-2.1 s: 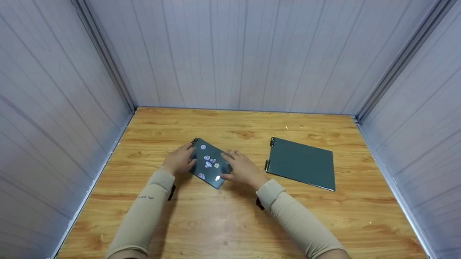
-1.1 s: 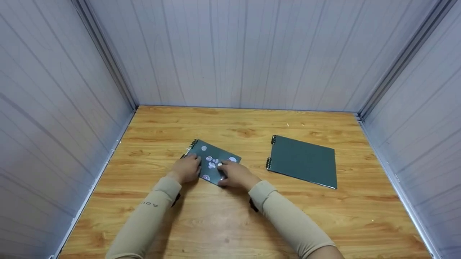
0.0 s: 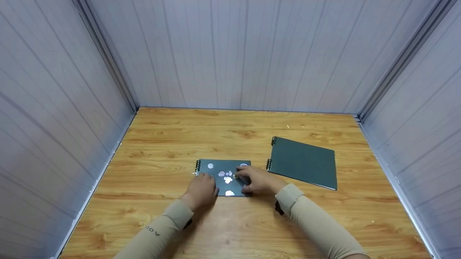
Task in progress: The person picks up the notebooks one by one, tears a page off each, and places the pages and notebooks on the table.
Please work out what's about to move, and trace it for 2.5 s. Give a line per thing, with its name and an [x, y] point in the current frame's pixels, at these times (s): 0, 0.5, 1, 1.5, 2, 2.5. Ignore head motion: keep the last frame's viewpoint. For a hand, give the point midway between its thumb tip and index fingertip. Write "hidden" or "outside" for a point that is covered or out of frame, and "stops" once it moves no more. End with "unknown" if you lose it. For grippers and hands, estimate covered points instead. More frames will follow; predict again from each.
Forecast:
left hand: [211, 185] [220, 180] [220, 180] [220, 180] [220, 182] [214, 171]
right hand: [236, 180] [243, 165] [242, 164] [244, 165] [241, 160] [241, 156]

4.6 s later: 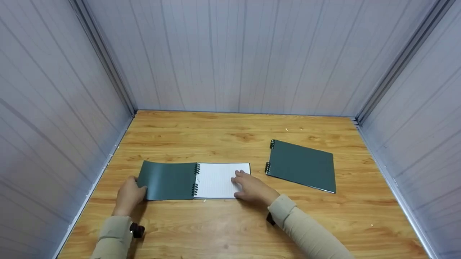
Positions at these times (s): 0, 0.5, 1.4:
left hand: [138, 181] [155, 178] [188, 174]
right hand: [230, 185] [230, 185] [234, 175]

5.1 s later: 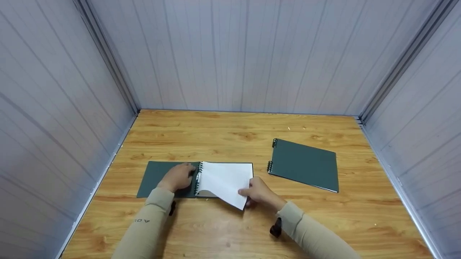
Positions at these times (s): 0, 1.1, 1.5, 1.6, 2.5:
white notebook page: [225, 183] [229, 190] [232, 191] [238, 191] [240, 141]
right hand: [240, 191] [246, 197] [252, 198] [256, 197] [258, 149]

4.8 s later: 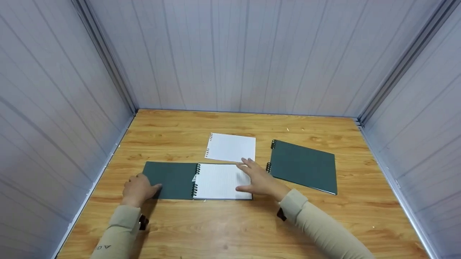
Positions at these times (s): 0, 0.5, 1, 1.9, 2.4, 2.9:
small green spiral notebook with stickers: [196, 181] [196, 181] [196, 181] [198, 178] [209, 177] [221, 177]
left hand: [148, 182] [149, 185] [148, 184] [153, 164] [187, 170] [206, 175]
right hand: [234, 175] [236, 190] unknown

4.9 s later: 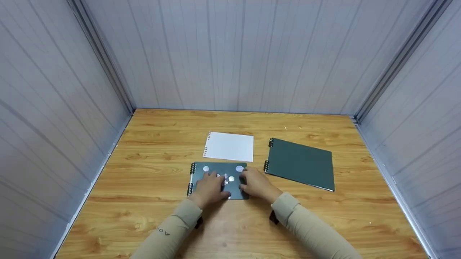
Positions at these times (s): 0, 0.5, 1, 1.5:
small green spiral notebook with stickers: [218, 180] [193, 179] [166, 177] [161, 177]
left hand: [226, 185] [200, 184] [171, 182] [173, 177]
right hand: [237, 180] [238, 179] [251, 176] [261, 174]

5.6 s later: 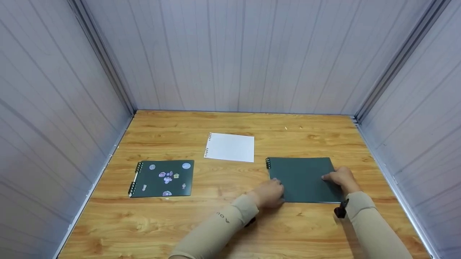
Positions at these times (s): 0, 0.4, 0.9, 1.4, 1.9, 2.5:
large plain green spiral notebook: [304, 180] [304, 179] [306, 176] [304, 170] [292, 168] [273, 175]
left hand: [279, 196] [279, 195] [283, 192] [291, 179] [290, 171] [270, 156]
right hand: [326, 174] [329, 169] [327, 161] [321, 145] [298, 145] [284, 164]

